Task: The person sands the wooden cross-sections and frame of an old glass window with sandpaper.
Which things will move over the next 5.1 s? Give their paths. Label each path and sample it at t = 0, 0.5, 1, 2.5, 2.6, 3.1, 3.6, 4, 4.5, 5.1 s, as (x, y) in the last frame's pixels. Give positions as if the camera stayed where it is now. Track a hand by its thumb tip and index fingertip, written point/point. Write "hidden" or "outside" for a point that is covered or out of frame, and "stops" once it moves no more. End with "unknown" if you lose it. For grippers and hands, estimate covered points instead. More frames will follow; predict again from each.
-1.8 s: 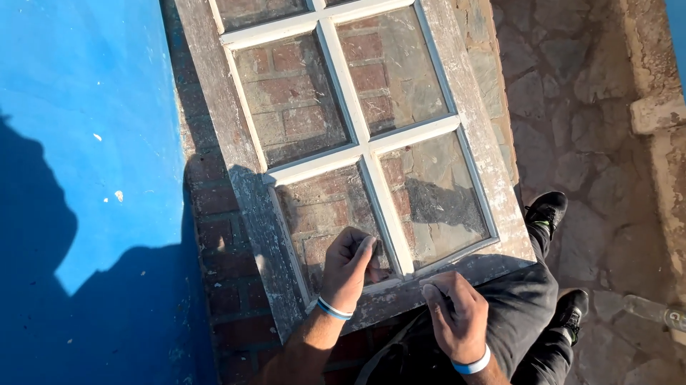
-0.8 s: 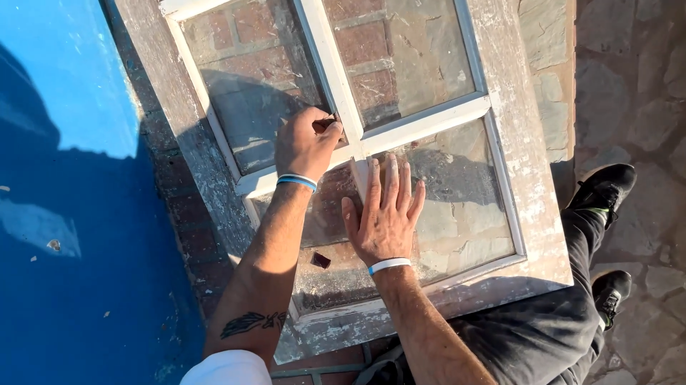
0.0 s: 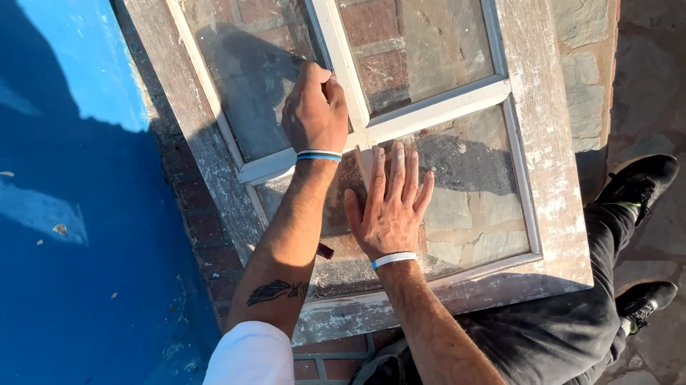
small folded piece of dark sandpaper: (327, 81) (322, 86) (330, 114) hidden hidden hidden hidden hidden hidden hidden
left hand: (334, 89)/(326, 88) (327, 77)/(321, 79) (333, 99)/(325, 95) (336, 103)/(331, 96) (322, 66)/(313, 57) (298, 21)/(291, 21) outside (298, 4)/(289, 1) (300, 23)/(293, 20) (319, 60)/(314, 54)
right hand: (350, 192)/(384, 150) (349, 193)/(384, 151) (348, 195)/(383, 151) (344, 203)/(383, 154) stops

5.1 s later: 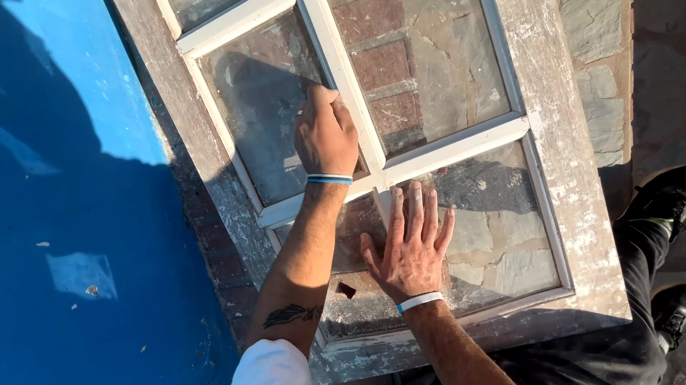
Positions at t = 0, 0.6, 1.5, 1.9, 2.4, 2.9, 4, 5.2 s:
small folded piece of dark sandpaper: hidden hidden (367, 172) (359, 164) (365, 156) (368, 145) (370, 147) (373, 156)
left hand: (337, 94)/(332, 90) (319, 31)/(313, 28) (372, 167)/(368, 161) (368, 156)/(360, 156) (375, 153)/(368, 151) (378, 152)/(370, 150) (382, 142)/(370, 148) (292, 170)/(236, 146)
right hand: (364, 239)/(403, 191) (369, 240)/(407, 194) (368, 240)/(409, 189) (371, 235)/(411, 187) (374, 232)/(416, 183) (378, 232)/(418, 183) (384, 222)/(417, 171) (370, 202)/(374, 156)

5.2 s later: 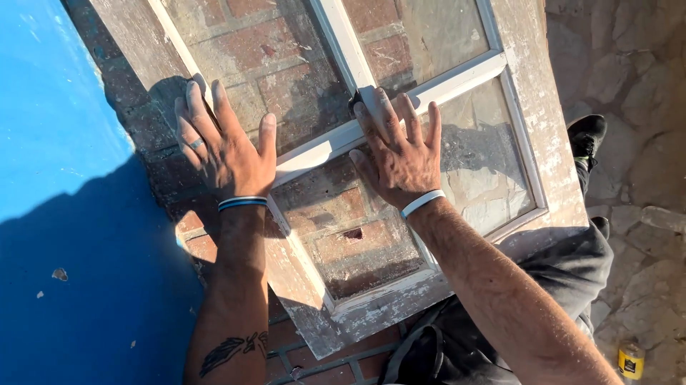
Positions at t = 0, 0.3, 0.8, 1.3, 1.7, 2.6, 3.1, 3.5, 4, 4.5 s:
small folded piece of dark sandpaper: (358, 103) (354, 107) (336, 71) (345, 84) (326, 58) outside outside outside outside outside
left hand: (273, 116)/(214, 81) (267, 112)/(206, 88) (266, 111)/(206, 89) (266, 108)/(202, 84) (266, 106)/(203, 86) (255, 102)/(191, 81) (255, 100)/(183, 73) stops
right hand: (352, 150)/(359, 102) (358, 152)/(355, 101) (351, 136)/(348, 84) (345, 139)/(350, 84) (323, 125)/(339, 64) (300, 27)/outside outside outside outside outside

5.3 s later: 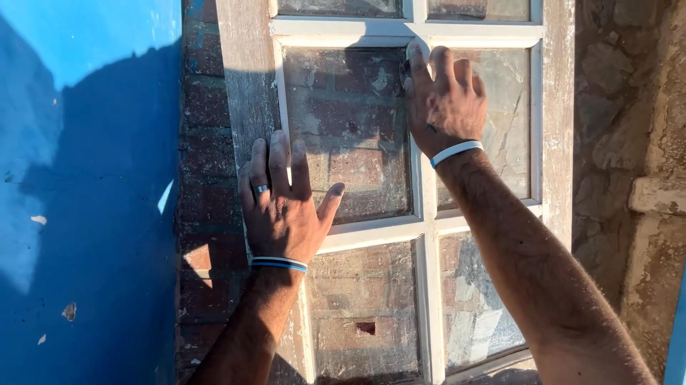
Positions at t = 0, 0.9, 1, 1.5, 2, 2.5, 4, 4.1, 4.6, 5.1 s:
small folded piece of dark sandpaper: (408, 64) (408, 64) (406, 66) (410, 57) (408, 55) (404, 68) (404, 59) (406, 56) (409, 100) (406, 147)
right hand: (405, 90)/(422, 43) (415, 95)/(425, 52) (414, 98)/(421, 58) (394, 106)/(411, 57) (385, 90)/(411, 51) (397, 85)/(409, 51) (388, 97)/(411, 53) (387, 93)/(412, 50) (387, 123)/(413, 80) (383, 170)/(411, 128)

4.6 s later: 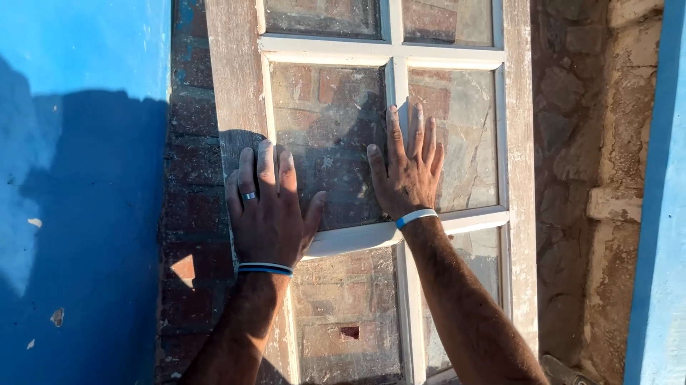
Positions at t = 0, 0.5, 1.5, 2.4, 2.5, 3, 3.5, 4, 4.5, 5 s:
small folded piece of dark sandpaper: (390, 118) (388, 162) (378, 134) (379, 116) (379, 71) (380, 76) (380, 97) (382, 163) (384, 189) (389, 194)
right hand: (370, 139)/(394, 100) (366, 183)/(393, 144) (360, 154)/(379, 116) (360, 142)/(382, 104) (360, 115)/(383, 78) (360, 120)/(384, 77) (360, 133)/(385, 88) (366, 186)/(387, 144) (369, 213)/(386, 172) (371, 215)/(390, 175)

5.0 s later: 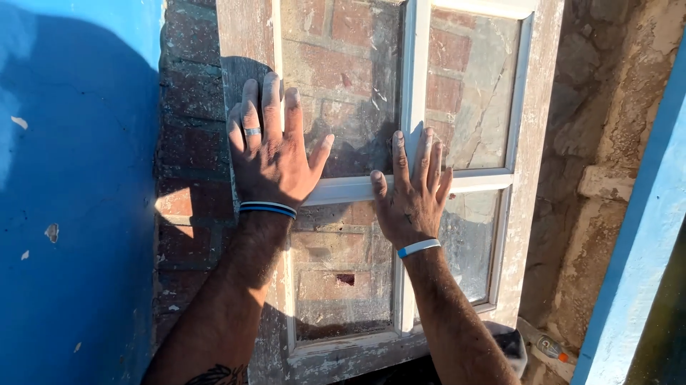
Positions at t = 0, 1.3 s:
right hand: (374, 161)/(400, 123) (404, 162)/(403, 126)

